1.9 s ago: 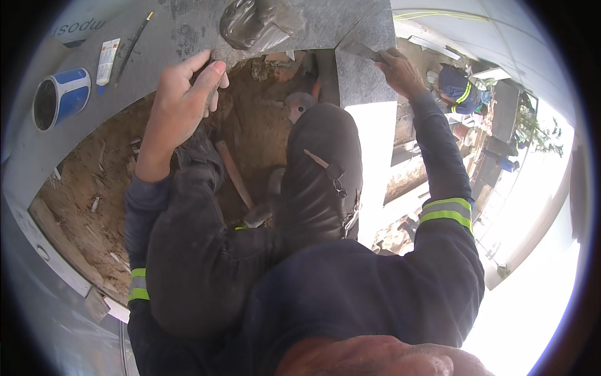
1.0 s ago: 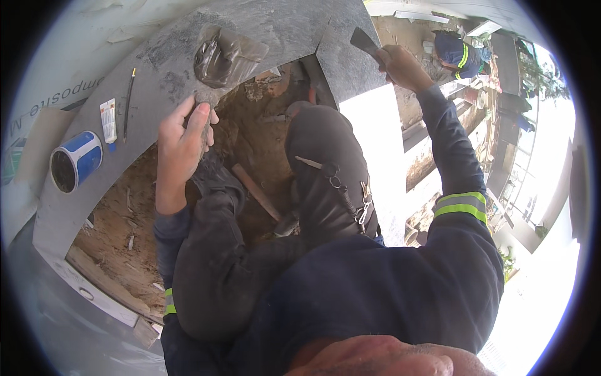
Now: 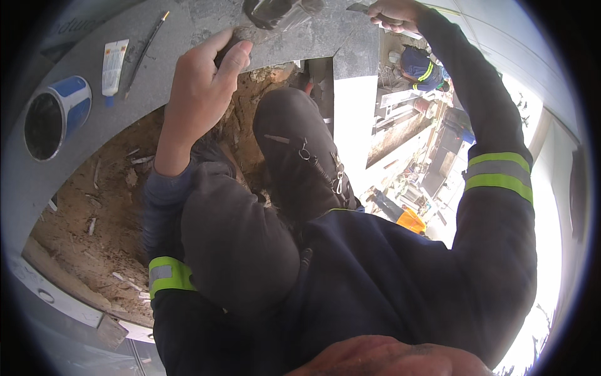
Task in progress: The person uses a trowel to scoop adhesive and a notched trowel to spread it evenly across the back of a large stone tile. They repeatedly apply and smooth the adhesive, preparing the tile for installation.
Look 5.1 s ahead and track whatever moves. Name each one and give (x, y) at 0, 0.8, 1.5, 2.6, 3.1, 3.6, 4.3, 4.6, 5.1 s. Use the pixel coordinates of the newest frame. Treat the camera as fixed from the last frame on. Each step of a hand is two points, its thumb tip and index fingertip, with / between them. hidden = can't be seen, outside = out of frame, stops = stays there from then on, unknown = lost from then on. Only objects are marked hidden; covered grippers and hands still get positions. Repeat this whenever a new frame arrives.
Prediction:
wide putty knife loaded with adhesive: (268, 19) hidden outside outside outside outside outside outside outside
narrow putty knife: (364, 9) (357, 73) (302, 20) (393, 51) (409, 38) (357, 74) (299, 49) (329, 58) (297, 63)
right hand: (366, 16)/(368, 18) (364, 75)/(352, 76) (279, 9)/(293, 27) (397, 61)/(393, 49) (409, 48)/(411, 33) (367, 84)/(353, 77) (279, 41)/(295, 55) (315, 51)/(330, 61) (297, 71)/(296, 67)

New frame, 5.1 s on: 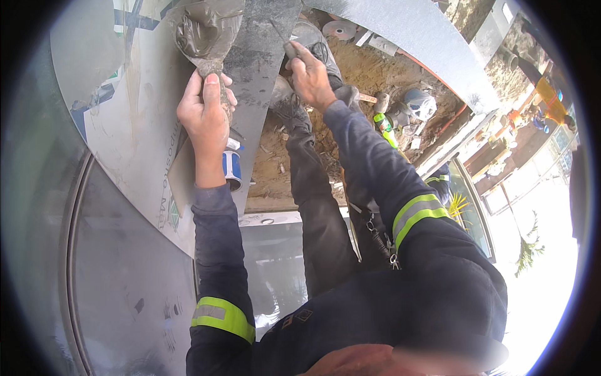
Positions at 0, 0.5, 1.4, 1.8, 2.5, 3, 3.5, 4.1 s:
wide putty knife loaded with adhesive: (209, 49) (233, 30) (284, 33) (277, 32) (273, 32) (274, 28) (272, 37) (258, 43)
narrow putty knife: (287, 46) (321, 29) (310, 23) (317, 29) (304, 35) (361, 34) (342, 34) hidden
left hand: (214, 73)/(226, 73) (231, 66)/(241, 59) (283, 62)/(280, 67) (277, 61)/(278, 58) (276, 60)/(276, 54) (271, 47)/(275, 45) (267, 45)/(270, 50) (259, 60)/(264, 57)
right hand: (292, 57)/(293, 42) (327, 39)/(326, 30) (312, 25)/(307, 18) (320, 35)/(317, 29) (307, 44)/(307, 36) (368, 49)/(364, 26) (357, 42)/(338, 24) outside

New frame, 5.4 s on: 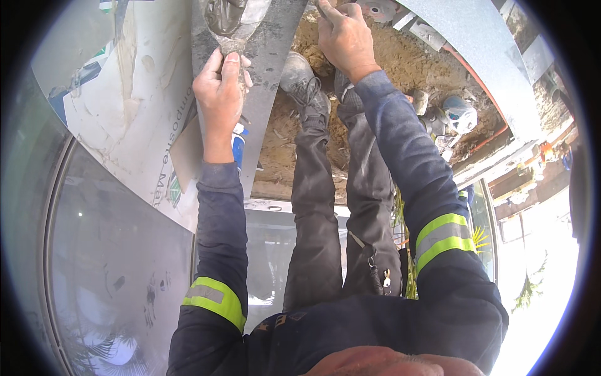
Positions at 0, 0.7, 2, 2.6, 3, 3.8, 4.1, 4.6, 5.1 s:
wide putty knife loaded with adhesive: (233, 26) (287, 21) (232, 31) (226, 48) (219, 41) (221, 50) (218, 47) (174, 44) (205, 32)
narrow putty knife: (321, 8) (348, 10) outside (327, 4) outside outside outside hidden hidden
left hand: (233, 56)/(245, 53) (266, 47)/(272, 49) (226, 64)/(238, 60) (223, 78)/(234, 77) (215, 75)/(229, 73) (217, 82)/(231, 82) (216, 82)/(231, 82) (173, 89)/(189, 84) (206, 69)/(222, 68)
right hand: (319, 34)/outside (370, 25)/(357, 1) (404, 9)/outside (332, 12)/(324, 21) outside outside unknown

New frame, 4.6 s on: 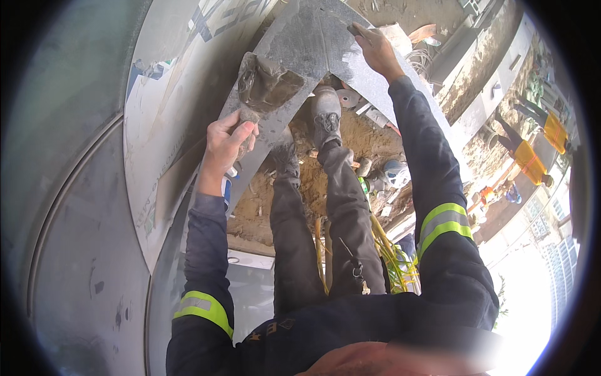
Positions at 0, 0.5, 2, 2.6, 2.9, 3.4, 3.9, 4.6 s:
wide putty knife loaded with adhesive: (260, 96) (267, 95) (264, 95) (260, 92) (255, 94) (255, 80) (299, 43) (378, 69)
narrow putty knife: (353, 30) (326, 5) hidden (302, 12) (314, 12) (340, 15) (373, 20) (417, 52)
left hand: (251, 122)/(257, 123) (264, 118)/(270, 121) (259, 116)/(266, 120) (256, 115)/(260, 119) (252, 115)/(257, 119) (255, 102)/(260, 106) (291, 59)/(303, 73) (363, 78)/(369, 101)
right hand: (356, 36)/(354, 24) (321, 17)/outside (298, 10)/outside (293, 19)/(304, 3) (305, 15)/outside (309, 19)/(311, 4) (388, 32)/(372, 23) (430, 66)/(409, 73)

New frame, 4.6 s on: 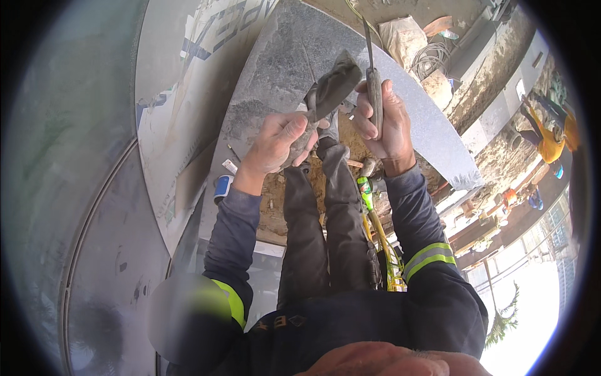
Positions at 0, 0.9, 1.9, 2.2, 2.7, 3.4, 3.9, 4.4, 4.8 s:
wide putty knife loaded with adhesive: (326, 98) (277, 72) (262, 108) (263, 109) (262, 107) (267, 107) (257, 101) (254, 93) (263, 88)
narrow putty knife: (372, 71) (358, 71) hidden hidden hidden hidden (332, 39) (382, 38) hidden
left hand: (300, 116)/(324, 127) (259, 97)/(246, 80) (258, 131)/(249, 125) (258, 132)/(250, 126) (258, 129)/(249, 123) (262, 127)/(255, 123) (259, 118)/(256, 115) (256, 112)/(251, 109) (264, 108)/(258, 102)
right hand: (389, 84)/(361, 96) (380, 89)/(361, 72) (306, 30)/(310, 18) (299, 31)/(309, 18) (300, 31)/(305, 14) (318, 44)/(322, 29) (332, 51)/(336, 37) (388, 35)/(381, 41) (343, 12)/(335, 15)

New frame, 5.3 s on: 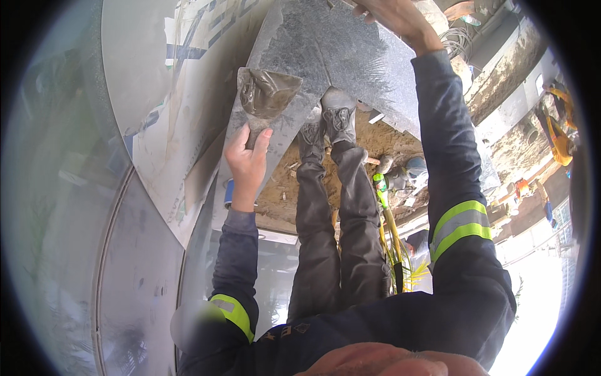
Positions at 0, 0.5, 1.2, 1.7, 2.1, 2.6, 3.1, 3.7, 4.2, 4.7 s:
wide putty knife loaded with adhesive: (264, 106) (247, 115) (248, 126) (247, 126) (245, 128) (248, 129) (250, 136) (225, 148) (235, 149) (240, 140)
narrow putty knife: hidden hidden hidden hidden hidden (290, 16) (377, 43) hidden hidden (303, 27)
left hand: (268, 132)/(261, 128) (256, 138)/(250, 131) (254, 148)/(249, 145) (253, 148)/(249, 141) (251, 150)/(247, 145) (254, 151)/(250, 148) (256, 157)/(253, 152) (235, 167)/(234, 163) (242, 169)/(242, 168) (247, 161)/(247, 156)
right hand: outside (292, 28)/(305, 3) (287, 27)/(300, 2) (288, 27)/(301, 1) (282, 27)/(296, 0) (280, 35)/(292, 9) (363, 56)/(375, 43) (253, 13)/(294, 0) (258, 30)/(270, 5) (280, 46)/(295, 25)

